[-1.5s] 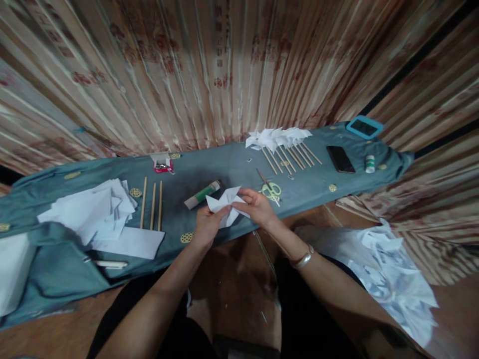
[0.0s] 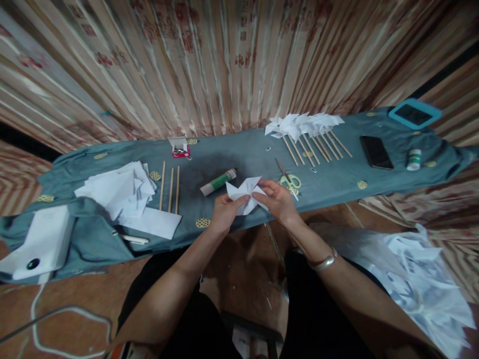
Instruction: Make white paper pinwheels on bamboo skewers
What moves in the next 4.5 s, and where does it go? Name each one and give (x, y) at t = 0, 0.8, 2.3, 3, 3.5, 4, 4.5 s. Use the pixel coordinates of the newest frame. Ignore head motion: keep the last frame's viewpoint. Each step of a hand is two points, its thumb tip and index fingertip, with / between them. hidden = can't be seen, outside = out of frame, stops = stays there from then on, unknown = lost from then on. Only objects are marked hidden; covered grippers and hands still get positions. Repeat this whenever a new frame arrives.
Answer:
white paper pinwheel: (249, 194) (248, 196) (249, 196) (245, 196) (230, 194) (238, 205) (236, 212)
left hand: (252, 196)/(248, 195) (252, 197)/(248, 196) (252, 197)/(247, 195) (248, 198)/(243, 195) (233, 196)/(229, 191) (242, 205)/(240, 203) (242, 209)/(238, 209)
right hand: (250, 195)/(254, 184) (250, 194)/(253, 184) (251, 197)/(254, 186) (246, 198)/(250, 187) (257, 172)/(259, 171) (191, 147)/(187, 150) (180, 152)/(181, 149)

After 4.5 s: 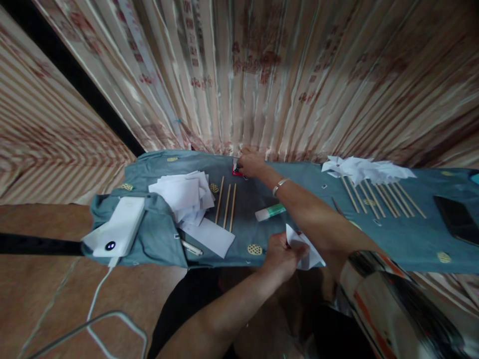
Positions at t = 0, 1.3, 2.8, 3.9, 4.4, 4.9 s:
white paper pinwheel: (305, 249) (304, 252) (304, 237) (334, 238) stops
left hand: (316, 249)/(307, 246) (320, 250)/(311, 251) (313, 239)/(304, 236) (344, 242)/(334, 236) (341, 242)/(331, 236) (340, 242)/(329, 235)

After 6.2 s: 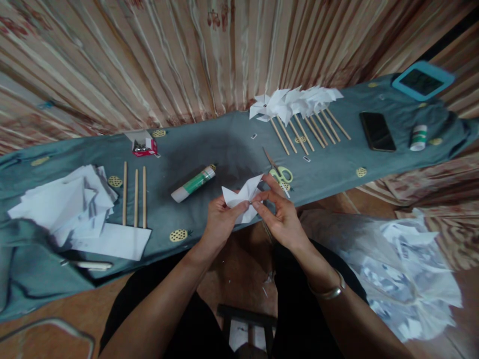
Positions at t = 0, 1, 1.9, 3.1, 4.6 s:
white paper pinwheel: (246, 199) (244, 200) (246, 202) (248, 202) (259, 202)
left hand: (251, 203)/(246, 198) (253, 204)/(245, 198) (252, 205)/(244, 199) (252, 205)/(246, 200) (192, 207)/(193, 199)
right hand: (255, 204)/(253, 204) (253, 202)/(251, 203) (250, 205)/(258, 184) (251, 204)/(257, 187) (264, 205)/(270, 188)

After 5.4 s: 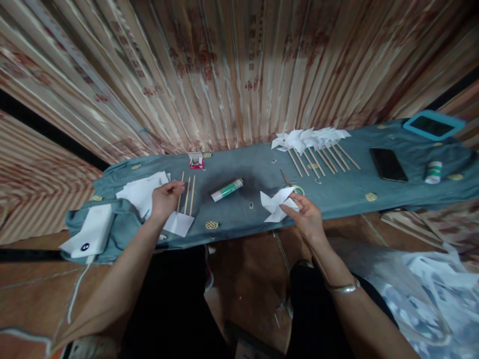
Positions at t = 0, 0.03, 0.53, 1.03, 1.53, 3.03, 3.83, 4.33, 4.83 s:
white paper pinwheel: (278, 204) (279, 204) (283, 203) (283, 202) (279, 199) (242, 221) (247, 224) stops
bamboo skewer: (192, 195) (192, 195) (193, 194) (193, 189) (240, 237) (237, 221) (246, 217) (249, 215) (249, 213)
left hand: (184, 188)/(184, 187) (186, 187)/(187, 185) (195, 186)/(195, 181) (196, 181)/(197, 177) (245, 216)/(246, 214) (241, 216)/(242, 213) (246, 212)/(247, 212) (250, 217)/(250, 217) (250, 215)/(250, 214)
right hand: (281, 205)/(288, 196) (282, 205)/(289, 196) (286, 204)/(292, 195) (287, 204)/(293, 194) (283, 201)/(288, 191) (249, 224)/(250, 202) (253, 220)/(247, 212) (256, 217)/(250, 210) (255, 215)/(250, 210)

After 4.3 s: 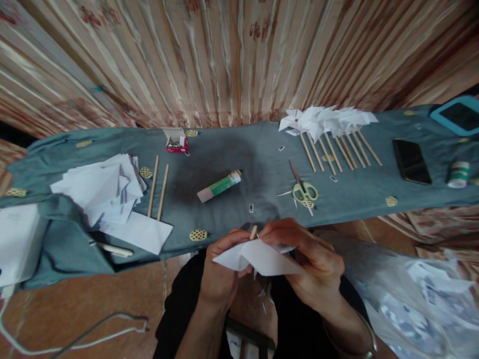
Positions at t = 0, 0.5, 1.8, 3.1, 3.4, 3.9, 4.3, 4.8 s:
white paper pinwheel: (256, 257) (255, 254) (265, 250) (274, 246) (269, 241) (261, 236) (263, 239) (266, 227)
bamboo skewer: (252, 235) (253, 233) (261, 234) (268, 234) (265, 230) (253, 253) (254, 255) (257, 260)
left hand: (258, 248)/(256, 241) (256, 243)/(255, 237) (257, 251)/(258, 241) (261, 246)/(269, 237) (256, 245)/(265, 233) (256, 240)/(262, 240) (256, 243)/(262, 234) (263, 241)/(262, 244)
right hand: (267, 249)/(262, 245) (265, 245)/(260, 242) (271, 241)/(269, 238) (276, 240)/(276, 236) (273, 237)/(272, 232) (268, 231)/(273, 227) (271, 232)/(270, 231) (275, 228)/(276, 218)

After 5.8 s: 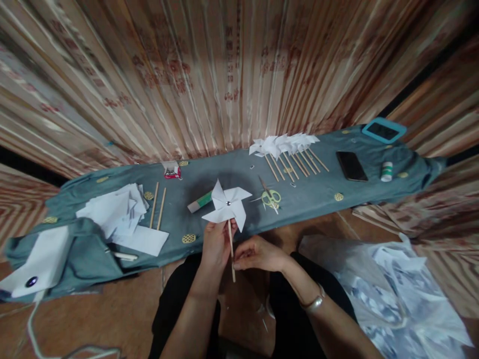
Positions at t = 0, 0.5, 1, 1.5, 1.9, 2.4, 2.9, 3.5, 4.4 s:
white paper pinwheel: (228, 204) (242, 190) (253, 180) (249, 181) (255, 182) (256, 184) stops
bamboo skewer: (231, 246) (243, 233) (251, 218) stops
small metal thumbtack: (228, 203) (242, 190) (253, 180) (249, 181) (255, 182) stops
left hand: (235, 216)/(229, 217) (242, 209)/(243, 208) (253, 216)/(249, 212) (252, 216)/(248, 212) (255, 218)/(250, 214) (256, 218)/(250, 215) (255, 219)/(251, 216) stops
right hand: (230, 272)/(235, 270) (238, 252)/(243, 254) (246, 235)/(250, 239) (250, 229)/(252, 234) (272, 197)/(267, 199) (266, 196)/(265, 191) (264, 196)/(264, 192) (278, 186)/(273, 196) (269, 194)/(269, 197)

